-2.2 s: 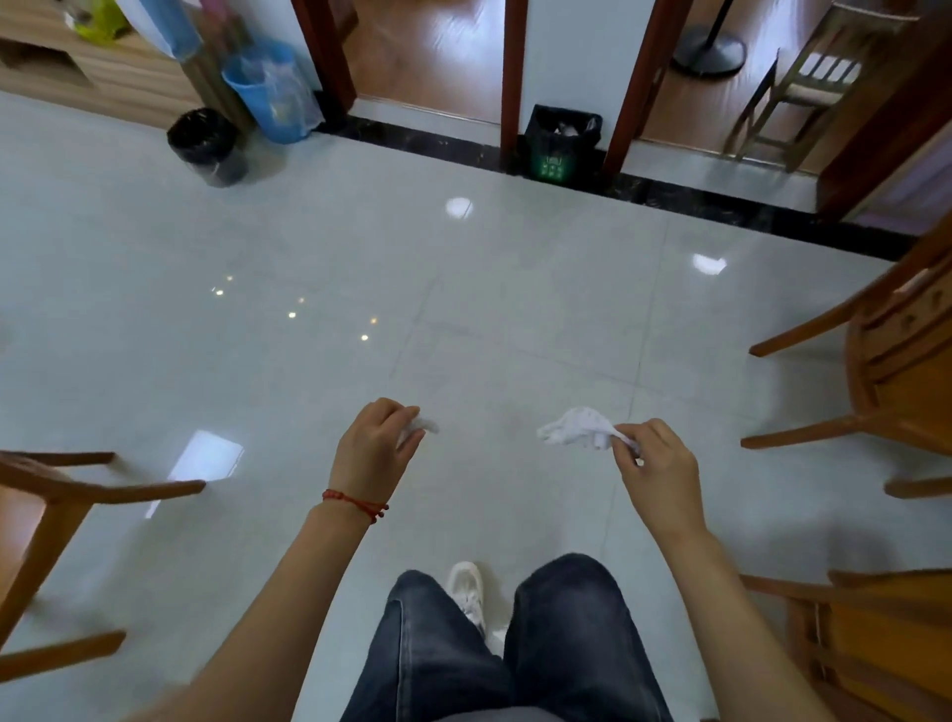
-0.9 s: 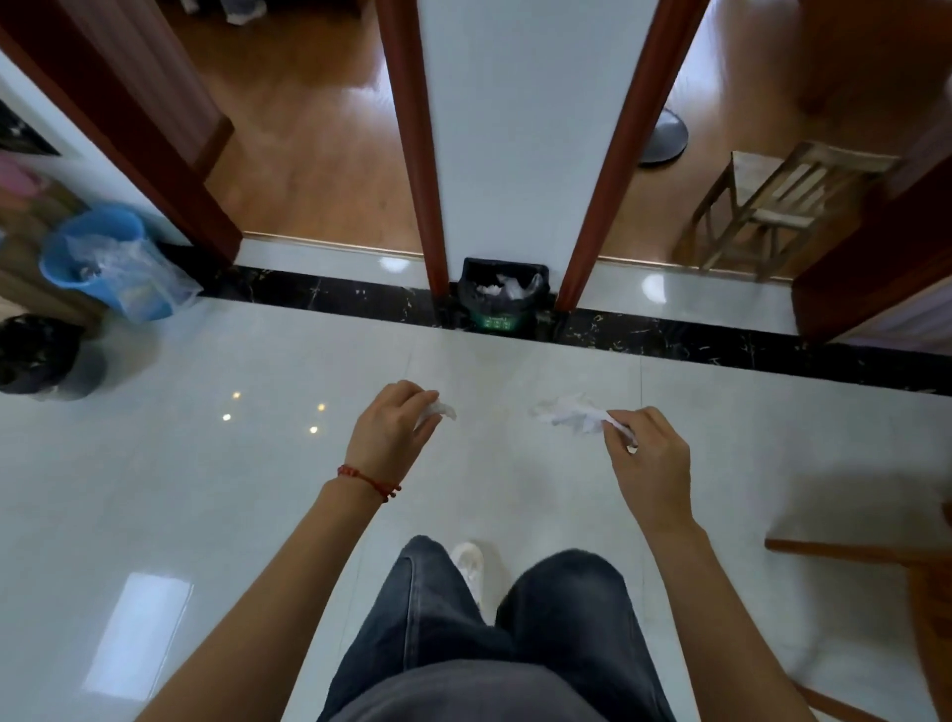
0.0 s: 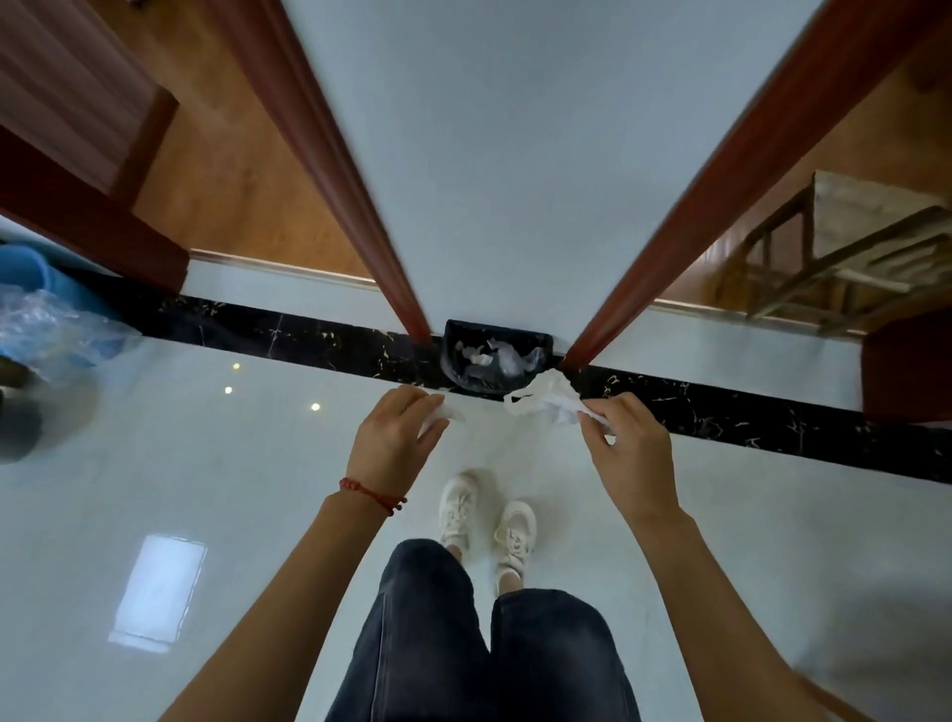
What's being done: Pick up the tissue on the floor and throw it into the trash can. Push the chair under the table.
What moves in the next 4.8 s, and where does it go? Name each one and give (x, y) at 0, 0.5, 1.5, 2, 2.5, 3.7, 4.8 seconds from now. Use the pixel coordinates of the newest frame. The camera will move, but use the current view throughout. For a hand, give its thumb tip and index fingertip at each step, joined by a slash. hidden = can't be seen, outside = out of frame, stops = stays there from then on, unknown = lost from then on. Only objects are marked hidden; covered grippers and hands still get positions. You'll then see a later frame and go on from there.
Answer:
small white tissue: (442, 415) (467, 364) hidden hidden hidden hidden hidden
large crumpled white tissue: (550, 396) (540, 346) (518, 346) (487, 330) (485, 330) hidden hidden
left hand: (437, 430)/(435, 406) (464, 375)/(465, 358) (479, 362)/(472, 340) (457, 375)/(449, 353) (469, 383)/(457, 353) (611, 427)/(635, 371) outside
right hand: (583, 416)/(584, 404) (558, 378)/(559, 372) (533, 370)/(535, 366) (506, 342)/(518, 329) (532, 379)/(554, 355) (727, 558)/(790, 553) outside

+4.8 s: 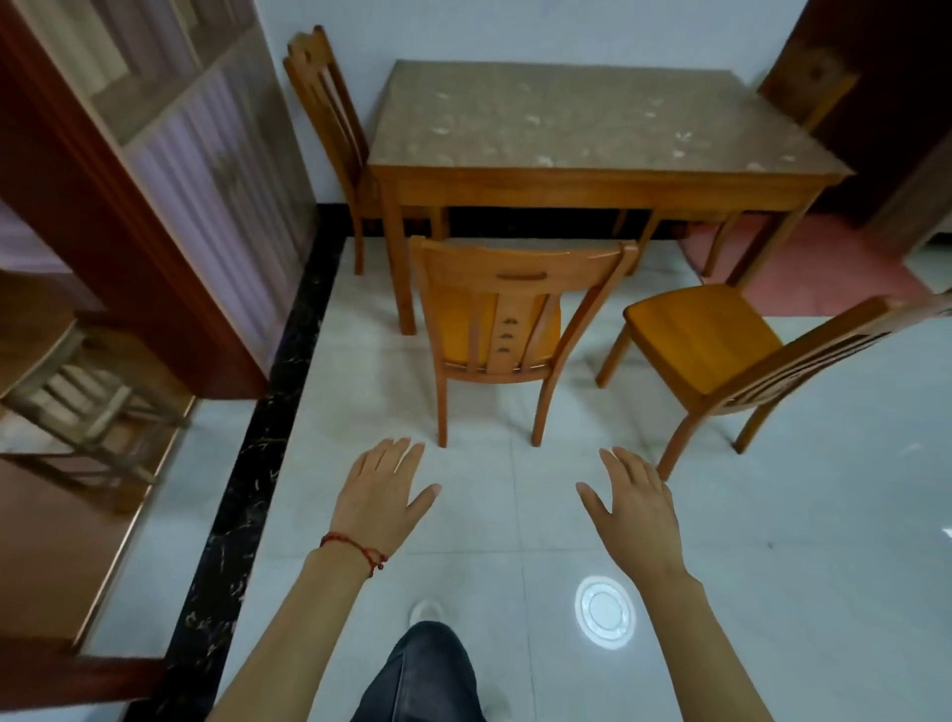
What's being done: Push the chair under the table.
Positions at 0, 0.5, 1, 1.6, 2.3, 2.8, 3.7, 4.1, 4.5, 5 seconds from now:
wooden dining chair: (503, 325) (503, 325) (503, 325) (503, 325) (503, 325) (502, 289) (509, 267) stops
left hand: (441, 474)/(419, 431) (462, 319)/(448, 291) (471, 264)/(449, 257) (487, 248)/(482, 257) (491, 203)/(489, 215) (488, 167)/(483, 176) (500, 133)/(496, 140) (499, 131)/(497, 139) (500, 130)/(499, 134) (502, 133)/(490, 140)
right hand: (581, 483)/(604, 450) (560, 329)/(583, 311) (568, 266)/(588, 266) (567, 251)/(567, 264) (565, 205)/(562, 219) (555, 170)/(554, 174) (559, 136)/(558, 146) stops

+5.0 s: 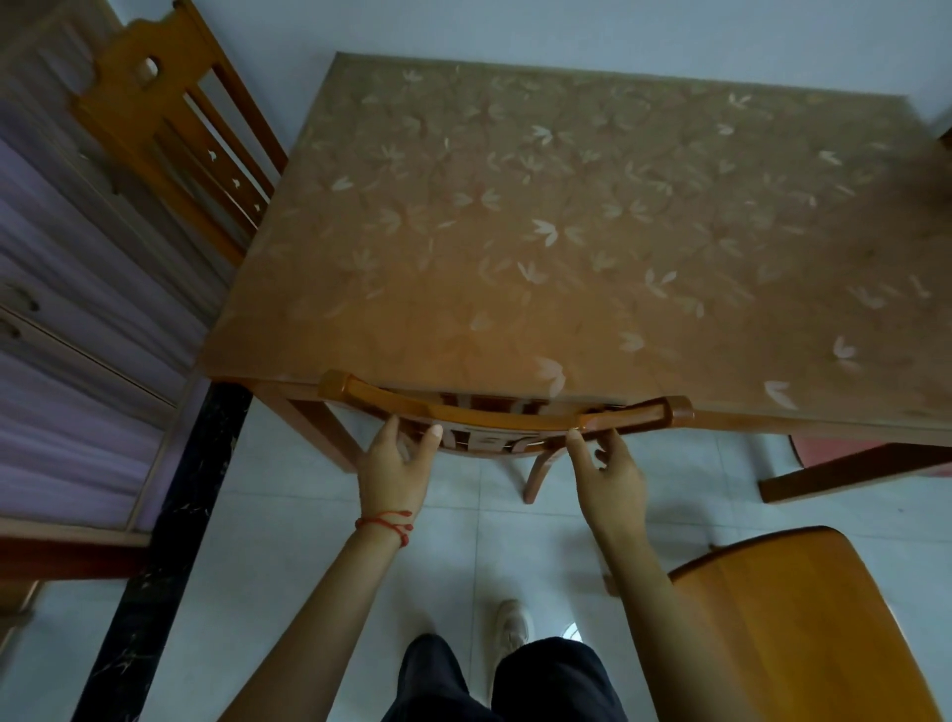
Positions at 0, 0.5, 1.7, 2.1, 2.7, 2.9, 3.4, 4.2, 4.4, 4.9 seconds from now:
wooden dining chair: (491, 426) (468, 423) stops
wooden dining chair: (811, 640) (811, 640) (811, 640) (811, 640) (811, 640) (811, 640) (811, 640) (811, 640) (811, 640) (802, 712)
left hand: (439, 423)/(418, 411) (469, 543)/(467, 484) outside outside unknown
right hand: (569, 430)/(583, 429) (607, 603)/(665, 577) unknown

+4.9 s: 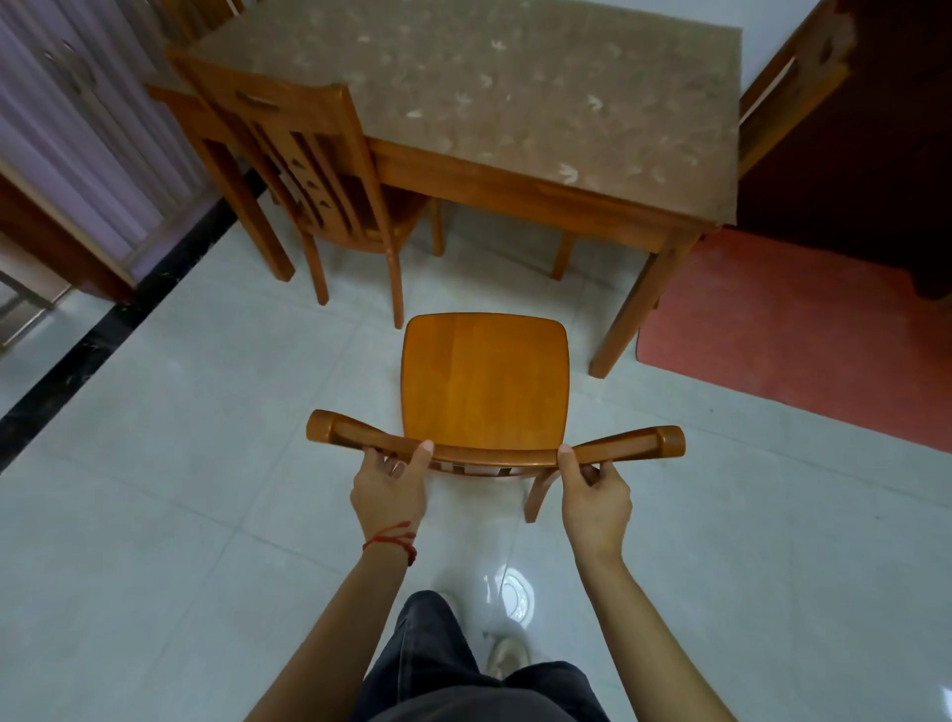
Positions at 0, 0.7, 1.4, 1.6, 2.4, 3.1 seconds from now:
wooden dining chair: (485, 435) (481, 367) (488, 308) (487, 296) (474, 260) (485, 256)
left hand: (426, 439)/(410, 443) (420, 308)/(406, 320) (443, 196)/(430, 215) (440, 175)/(428, 195) (412, 117)/(404, 129) (418, 109)/(406, 127)
right hand: (566, 446)/(566, 456) (541, 320)/(538, 337) (543, 209)/(541, 227) (536, 188)/(534, 206) (495, 137)/(496, 156) (499, 131)/(491, 152)

